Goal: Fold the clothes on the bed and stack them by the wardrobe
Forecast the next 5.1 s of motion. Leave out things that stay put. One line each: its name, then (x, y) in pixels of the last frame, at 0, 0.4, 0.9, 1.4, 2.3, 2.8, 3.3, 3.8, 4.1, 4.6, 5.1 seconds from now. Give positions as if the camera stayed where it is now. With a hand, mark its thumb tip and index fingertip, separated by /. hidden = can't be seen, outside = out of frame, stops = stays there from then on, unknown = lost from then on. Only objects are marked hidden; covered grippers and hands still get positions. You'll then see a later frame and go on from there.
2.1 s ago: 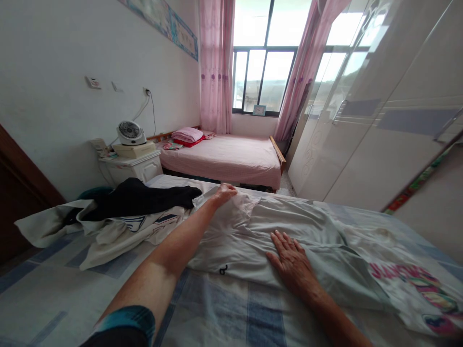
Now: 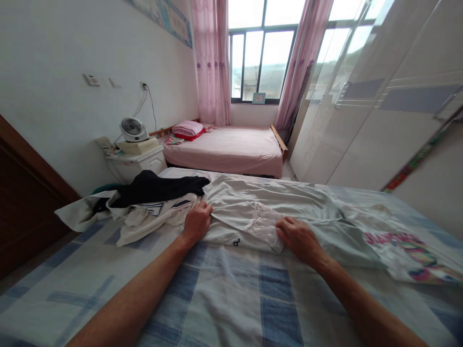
pale green T-shirt with lace sleeves: (279, 214) (276, 215) (275, 218) (283, 220) (280, 221) (277, 217) (275, 215) (271, 214) (264, 212) stops
left hand: (207, 215)/(211, 215) (229, 204)/(229, 205) (227, 206)/(228, 210) (218, 182)/(218, 182) (225, 175)/(226, 172) (275, 250)/(282, 232) (274, 252)/(283, 237) (274, 252)/(281, 237) (273, 252)/(281, 238) (272, 250)/(280, 238) (274, 248)/(284, 232)
right hand: (282, 227)/(277, 225) (263, 200)/(262, 203) (265, 197)/(263, 202) (307, 188)/(301, 185) (284, 188)/(283, 185) (265, 191)/(266, 194) (263, 187)/(263, 188) (259, 184)/(260, 186) (244, 184)/(245, 184) (235, 180)/(236, 180) (226, 177)/(226, 179)

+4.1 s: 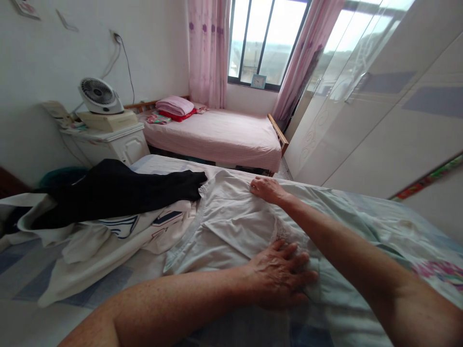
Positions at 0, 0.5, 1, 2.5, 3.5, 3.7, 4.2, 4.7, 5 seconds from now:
pale green T-shirt with lace sleeves: (286, 231) (285, 231) (287, 232) (300, 238) (298, 243) (306, 247) (303, 252) stops
left hand: (311, 304)/(317, 277) (311, 302)/(317, 277) (313, 298)/(324, 270) (272, 215)/(270, 207) (224, 168)/(225, 167) (214, 198)/(216, 194) (229, 212)/(221, 203) (242, 211)/(236, 198) (237, 217)/(239, 209)
right hand: (254, 187)/(254, 186) (243, 180)/(242, 180) (231, 175)/(230, 177) (305, 202)/(300, 194) (354, 201)/(349, 198) (378, 238)/(373, 234) (393, 267)/(377, 258) (301, 226)/(294, 212) (278, 216)/(273, 204)

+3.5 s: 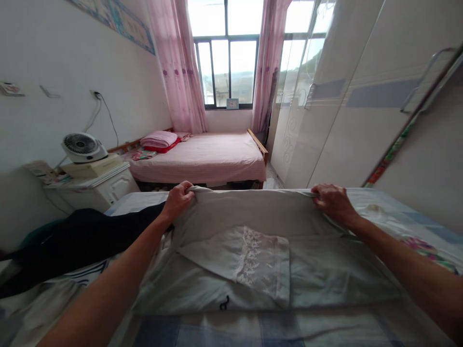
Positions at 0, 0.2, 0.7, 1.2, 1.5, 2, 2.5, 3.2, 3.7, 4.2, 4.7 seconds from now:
pale green T-shirt with lace sleeves: (271, 251) (275, 254) (274, 259) (274, 258) (274, 259) (274, 261) (274, 260) (274, 264) (273, 267) (276, 263) (270, 261)
left hand: (191, 194)/(193, 192) (180, 226)/(184, 221) (194, 236)/(192, 229) (205, 233)/(205, 220) (202, 240)/(209, 230) (197, 236)/(208, 222) (197, 229)/(208, 206) (200, 244)/(206, 227) (198, 265)/(207, 240) (206, 271)/(211, 255) (196, 254)/(203, 250)
right hand: (315, 197)/(312, 195) (340, 228)/(337, 225) (359, 253)/(346, 248) (266, 234)/(261, 221) (246, 228)/(242, 217) (250, 239)/(238, 223) (245, 228)/(234, 209) (251, 245)/(238, 226) (258, 244)/(248, 220) (264, 245)/(254, 226) (257, 256)/(253, 238)

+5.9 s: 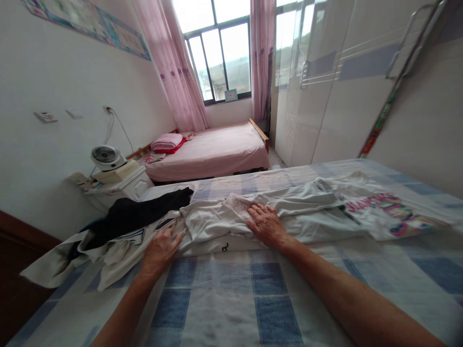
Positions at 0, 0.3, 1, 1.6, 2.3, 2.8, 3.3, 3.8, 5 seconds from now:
pale green T-shirt with lace sleeves: (262, 221) (259, 220) (264, 219) (279, 218) (277, 217) (245, 228) (244, 228) (245, 228) (248, 228)
left hand: (182, 234)/(177, 239) (182, 237)/(175, 246) (186, 231)/(182, 238) (234, 206)/(234, 194) (229, 206)/(226, 202) (192, 222)/(194, 213) (210, 229)/(208, 215) stops
right hand: (248, 219)/(247, 211) (248, 220)/(247, 211) (249, 220)/(248, 211) (252, 225)/(248, 211) (300, 236)/(293, 221) (316, 230)/(316, 233) (315, 227)/(316, 229) (302, 220)/(303, 220) (305, 211)/(308, 214)

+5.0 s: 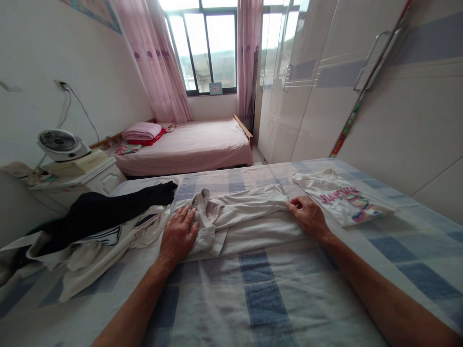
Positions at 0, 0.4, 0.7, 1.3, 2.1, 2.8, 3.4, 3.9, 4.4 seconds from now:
left hand: (196, 224)/(196, 210) (239, 225)/(245, 219) (236, 223)/(240, 226) (243, 227)/(248, 220) (257, 246)/(260, 224) (246, 238)/(248, 216) (204, 244)/(208, 221) (162, 210)/(166, 207) (195, 227)/(195, 214)
right hand: (289, 204)/(291, 207) (287, 198)/(289, 204) (290, 196)/(290, 196) (289, 194)/(288, 197) (274, 186)/(276, 189) (268, 198)/(269, 189) (251, 217)/(251, 207) stops

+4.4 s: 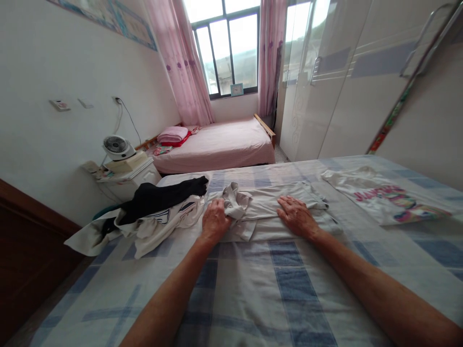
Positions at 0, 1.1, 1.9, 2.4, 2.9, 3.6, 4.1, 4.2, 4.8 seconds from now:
pale green T-shirt with lace sleeves: (265, 213) (252, 213) (251, 211) (265, 206) (293, 209) (287, 209) stops
left hand: (228, 214)/(227, 203) (186, 212)/(184, 212) (185, 209)/(183, 208) (224, 175)/(222, 172) (289, 199)/(289, 194) (277, 223)/(273, 205) (277, 223)/(273, 205) (276, 223)/(273, 206) (312, 203)/(312, 193)
right hand: (279, 210)/(277, 201) (255, 194)/(254, 197) (233, 202)/(232, 191) (241, 196)/(232, 192) (307, 183)/(299, 191) (302, 196)/(287, 187) (318, 193)/(317, 194) (317, 194)/(317, 196) (315, 195)/(316, 200)

